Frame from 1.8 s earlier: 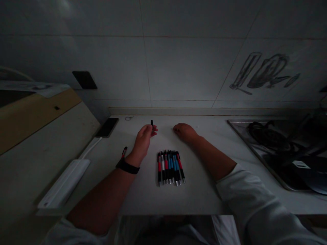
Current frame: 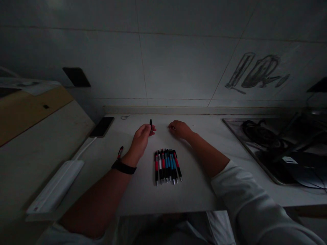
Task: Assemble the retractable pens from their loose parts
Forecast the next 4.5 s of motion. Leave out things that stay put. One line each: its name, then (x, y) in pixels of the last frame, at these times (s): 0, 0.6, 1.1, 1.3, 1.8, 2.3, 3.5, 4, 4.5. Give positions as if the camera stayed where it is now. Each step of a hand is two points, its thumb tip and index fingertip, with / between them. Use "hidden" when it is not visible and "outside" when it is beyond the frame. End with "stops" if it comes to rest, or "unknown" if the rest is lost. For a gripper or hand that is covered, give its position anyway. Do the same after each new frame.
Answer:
black pen grip section: (151, 123) (152, 124) (163, 138) (162, 138) (166, 136) (165, 135) (168, 134) stops
left hand: (150, 124)/(154, 128) (152, 125)/(154, 129) (163, 140)/(162, 139) (164, 141)/(163, 138) (162, 138)/(162, 138) (162, 137)/(161, 137) (130, 124)/(132, 124) unknown
right hand: (171, 130)/(169, 128) (169, 130)/(167, 127) (167, 138)/(167, 138) (167, 137)/(167, 139) (170, 134)/(171, 140) (170, 136)/(169, 137) (171, 136)/(170, 133) stops

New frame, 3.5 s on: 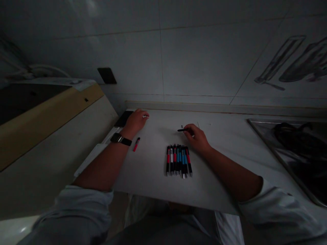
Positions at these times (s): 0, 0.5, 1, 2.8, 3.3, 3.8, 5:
black pen grip section: (182, 130) (181, 132) (181, 132) (157, 123) stops
red pen barrel: (189, 159) (189, 159) (189, 159) (189, 159) (189, 159) (189, 159) (177, 139)
right hand: (185, 132)/(184, 130) (184, 134)/(182, 131) (183, 133)/(182, 130) (185, 132)/(181, 127) (184, 132)/(182, 128) (187, 146)/(184, 140) (183, 142)/(179, 135)

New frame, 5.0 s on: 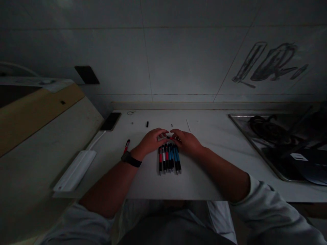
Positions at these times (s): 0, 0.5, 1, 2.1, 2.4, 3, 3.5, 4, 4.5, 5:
red pen barrel: (168, 137) (165, 129) (166, 131) (165, 130) (165, 131) (166, 131) (161, 125) (156, 131) (134, 124) (132, 146)
black pen grip section: hidden (176, 130) (177, 130) (176, 131) (176, 131) (178, 132) (185, 130) stops
left hand: (167, 139)/(169, 134) (160, 130)/(161, 129) (161, 131)/(162, 132) (161, 130)/(160, 131) (161, 131)/(161, 131) (161, 131)/(161, 132) (156, 126)/(156, 125) (155, 130)/(157, 127) (134, 118)/(134, 116) (135, 139)/(137, 138)
right hand: (174, 140)/(169, 133) (178, 132)/(176, 132) (180, 129)/(179, 133) (178, 132)/(178, 132) (178, 133)/(177, 132) (176, 134)/(175, 132) (181, 131)/(179, 132) stops

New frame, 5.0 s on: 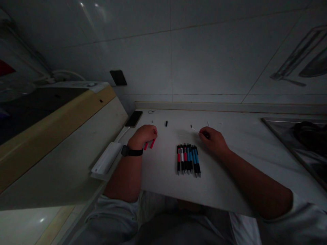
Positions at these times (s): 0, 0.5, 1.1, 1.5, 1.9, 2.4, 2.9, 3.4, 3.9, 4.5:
red pen barrel: (153, 143) (148, 143) (144, 144) stops
black pen grip section: (205, 135) (205, 135) (204, 136) (198, 138) (192, 135) (186, 136) stops
thin white ink refill: (195, 131) (195, 131) (195, 132) (195, 129) (200, 130) (205, 128) (215, 121) (214, 124) (211, 127) (211, 127)
left hand: (155, 136)/(156, 136) (152, 138)/(152, 138) (146, 139)/(148, 138) (161, 136)/(160, 135) (190, 141)/(188, 137) (186, 140)/(184, 139) stops
right hand: (200, 135)/(200, 135) (200, 135)/(199, 136) (198, 136)/(198, 136) (196, 133)/(197, 135) (195, 133)/(196, 134) (203, 128)/(203, 129) (213, 123)/(213, 123) (213, 126)/(213, 124) (210, 129)/(210, 127) (212, 129)/(210, 126)

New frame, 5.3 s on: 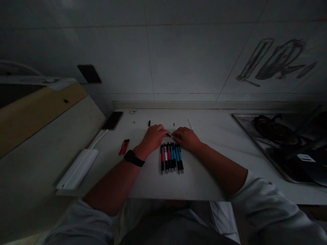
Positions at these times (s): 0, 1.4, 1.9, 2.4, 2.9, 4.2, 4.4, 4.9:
black pen grip section: (169, 135) (162, 126) (162, 127) (162, 127) (162, 126) (160, 125) (157, 120) (157, 120)
left hand: (165, 135)/(170, 134) (161, 128)/(164, 125) (161, 128)/(164, 125) (161, 128)/(164, 125) (160, 128)/(163, 125) (158, 126)/(161, 123) (156, 123)/(158, 121) (155, 122)/(157, 120)
right hand: (174, 138)/(172, 136) (181, 120)/(180, 120) (178, 124)/(177, 123) (177, 125)/(176, 124) (175, 126)/(174, 123) (175, 125)/(175, 123) (169, 128)/(168, 127) (172, 122)/(169, 121)

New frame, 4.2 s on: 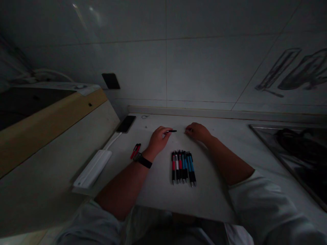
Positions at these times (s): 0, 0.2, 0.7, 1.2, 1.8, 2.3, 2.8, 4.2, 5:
right hand: (186, 132)/(186, 130) (181, 136)/(179, 134) (184, 130)/(181, 129) (233, 107)/(231, 107) (218, 130)/(217, 130) stops

